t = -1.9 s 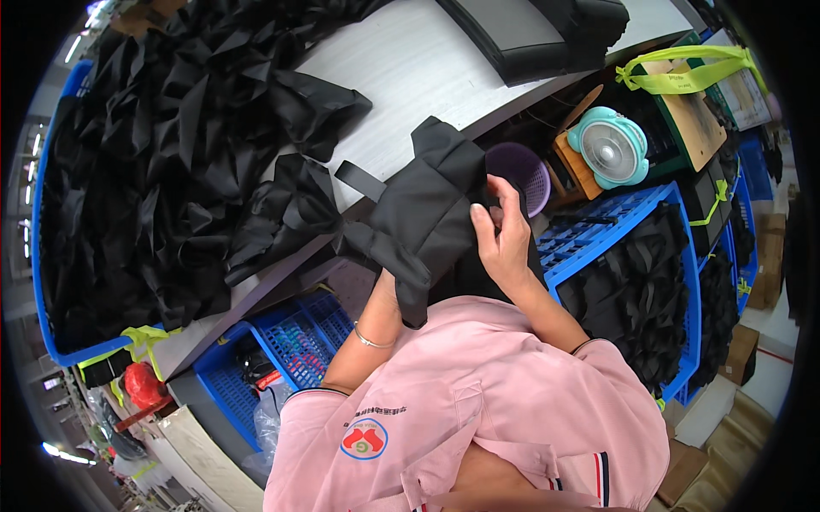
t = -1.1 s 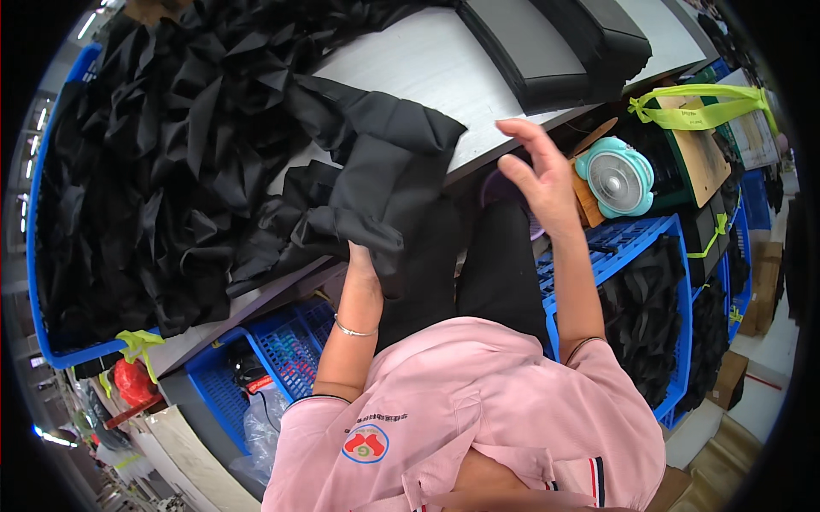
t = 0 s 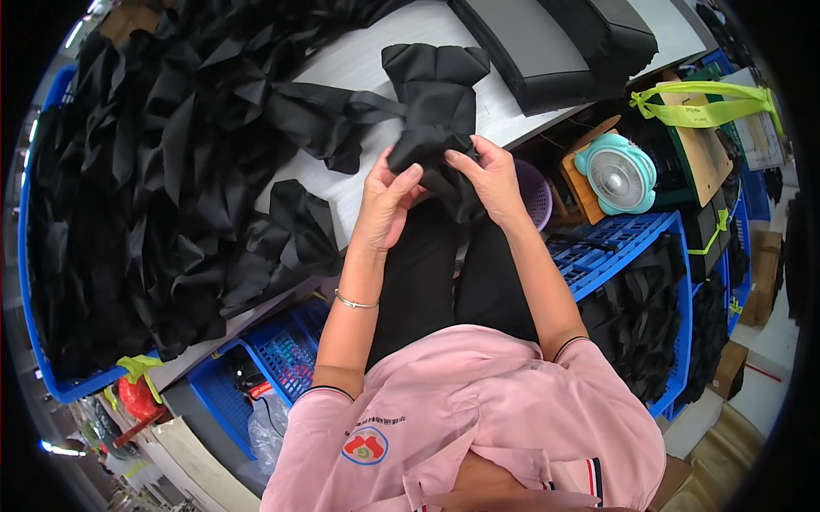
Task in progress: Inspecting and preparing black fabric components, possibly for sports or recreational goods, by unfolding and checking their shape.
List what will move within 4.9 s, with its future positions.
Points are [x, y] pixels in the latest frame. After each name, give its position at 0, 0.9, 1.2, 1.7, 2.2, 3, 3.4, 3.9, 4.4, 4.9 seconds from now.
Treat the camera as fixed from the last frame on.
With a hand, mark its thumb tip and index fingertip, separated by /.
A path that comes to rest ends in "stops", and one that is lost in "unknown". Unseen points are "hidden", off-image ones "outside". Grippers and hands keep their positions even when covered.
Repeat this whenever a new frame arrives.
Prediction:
black fabric sleeve with strap loop: [436, 122] [429, 117] [417, 116] [421, 103] [425, 103] [425, 103] [425, 103] [418, 87] [472, 121] [482, 161]
dark grey foam pad: [528, 38] [528, 38] [528, 38] [528, 38] [520, 30] [530, 271] [490, 247] [483, 227] hidden hidden
left hand: [420, 167]/[412, 147] [433, 170]/[426, 153] [361, 154]/[357, 135] [384, 158]/[371, 117] [417, 195]/[392, 169] [516, 245]/[545, 241] [510, 248]/[511, 235] [431, 185]/[422, 157] [477, 222]/[507, 203] [475, 257]/[448, 199]
right hand: [453, 154]/[453, 148] [456, 122]/[441, 129] [464, 124]/[473, 116] [481, 128]/[492, 100] [518, 53]/[526, 47] [535, 307]/[532, 304] [525, 300]/[545, 290] [506, 260]/[511, 226] [471, 191]/[475, 168] [505, 167]/[482, 155]

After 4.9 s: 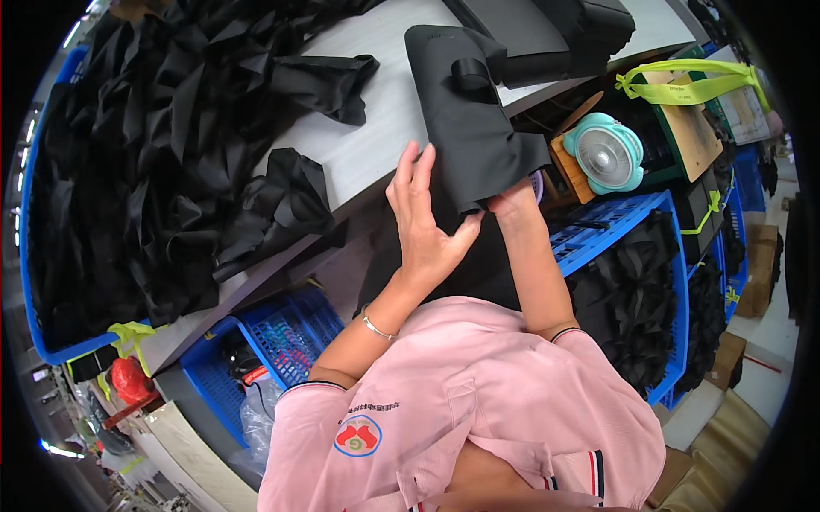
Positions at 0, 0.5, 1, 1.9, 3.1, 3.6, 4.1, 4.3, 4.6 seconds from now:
black fabric sleeve with strap loop: [466, 122] [462, 129] [464, 121] [435, 106] [446, 202] [455, 229] [455, 229] [531, 241] [575, 309]
dark grey foam pad: hidden hidden hidden hidden [435, 140] [451, 160] [469, 158] [533, 297] hidden
left hand: [463, 213]/[434, 151] [436, 214]/[445, 158] [444, 218]/[432, 162] [442, 200]/[448, 196] [422, 218]/[417, 199] [430, 220]/[424, 207] [429, 216]/[442, 208] [470, 232]/[470, 218] [461, 238]/[461, 229]
right hand: [489, 130]/[468, 122] [486, 142]/[466, 133] [479, 140]/[458, 129] [425, 173]/[423, 162] [494, 201]/[491, 191] [477, 197]/[472, 193] [498, 208]/[497, 220] [570, 233]/[567, 242] [603, 299]/[610, 309]

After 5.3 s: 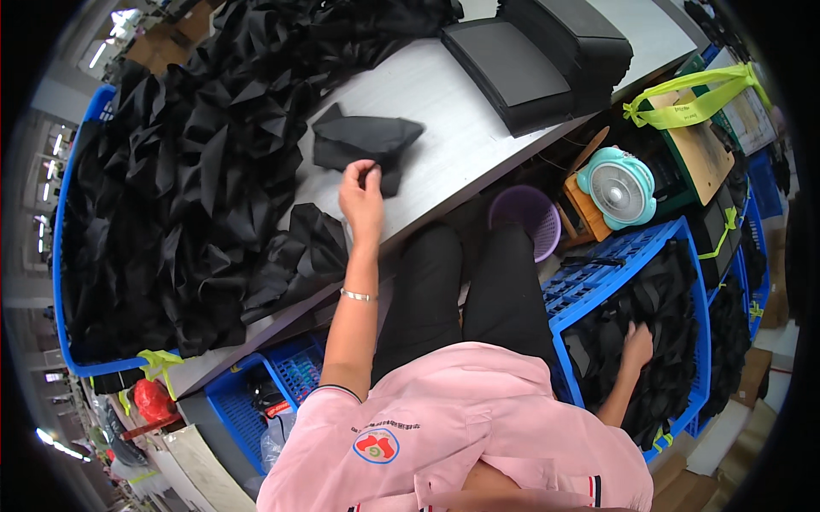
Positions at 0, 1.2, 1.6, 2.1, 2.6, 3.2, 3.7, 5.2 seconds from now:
black fabric sleeve with strap loop: [365, 143] [447, 180] [485, 240] [497, 287] [483, 278] [483, 313] [447, 391] [376, 268]
left hand: [376, 168]/[373, 166] [452, 219]/[448, 220] [519, 337]/[512, 335] [507, 362]/[505, 352] [442, 244]/[457, 246] [470, 275]/[471, 277] [414, 304]/[430, 313] [366, 224]/[375, 197]
right hand: [626, 322]/[634, 327] [461, 235]/[453, 223] [482, 219]/[477, 198] [451, 206]/[449, 180] [451, 248]/[443, 224] [495, 319]/[527, 282] [496, 359]/[472, 363] [417, 208]/[424, 227]

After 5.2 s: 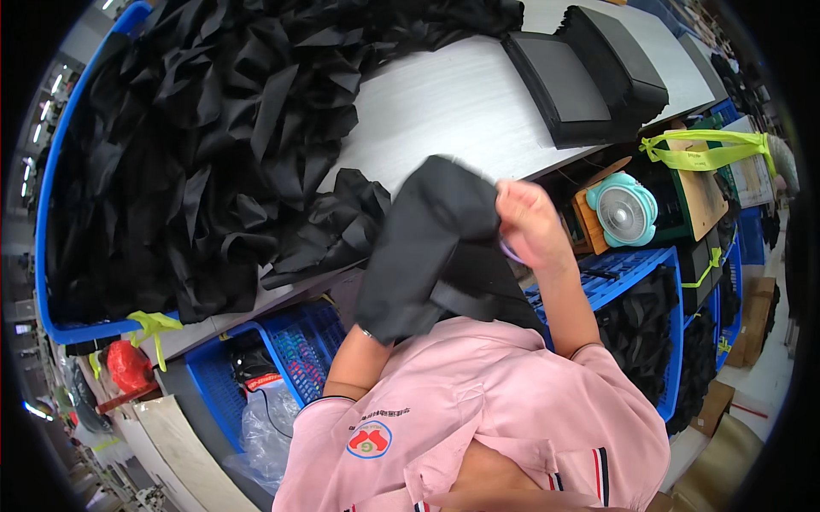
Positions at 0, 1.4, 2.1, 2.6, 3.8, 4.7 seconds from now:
black fabric sleeve with strap loop: [425, 246] [457, 148] [469, 143] [451, 128] stops
left hand: [412, 200]/[421, 175] [413, 186]/[401, 173] [434, 156]/[449, 147] [413, 153]/[398, 145] [448, 149]/[425, 123] [533, 239]/[533, 223]
right hand: [495, 196]/[495, 214] [525, 150]/[516, 154] [506, 171]/[491, 170] [499, 147]/[504, 151] [549, 100]/[559, 93] [559, 108]/[558, 101]

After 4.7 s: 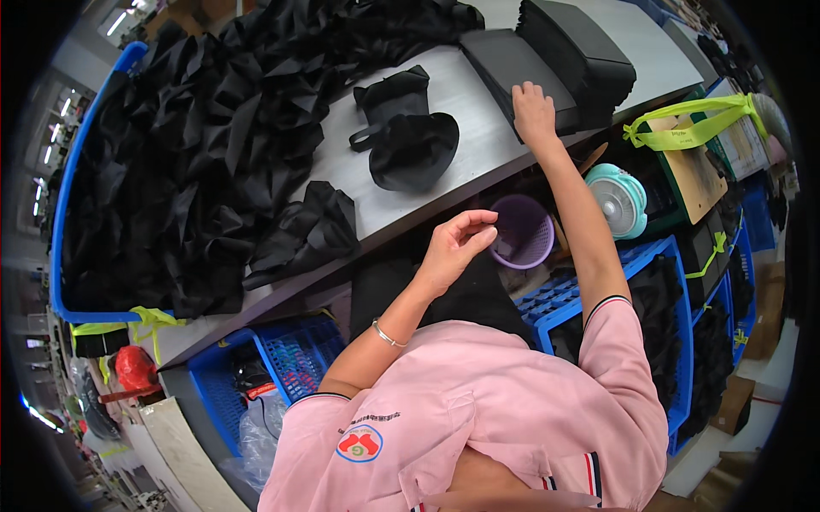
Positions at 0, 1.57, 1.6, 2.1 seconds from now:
black fabric sleeve with strap loop: [405, 131] [402, 116] [406, 114] [429, 146]
dark grey foam pad: [512, 72] [449, 222] [448, 218] hidden
left hand: [492, 231]/[495, 217] [391, 173]/[396, 148] [395, 172]/[402, 146] [449, 235]/[484, 216]
right hand: [522, 103]/[521, 97] [469, 235]/[469, 206] [469, 232]/[469, 202] [455, 212]/[454, 207]

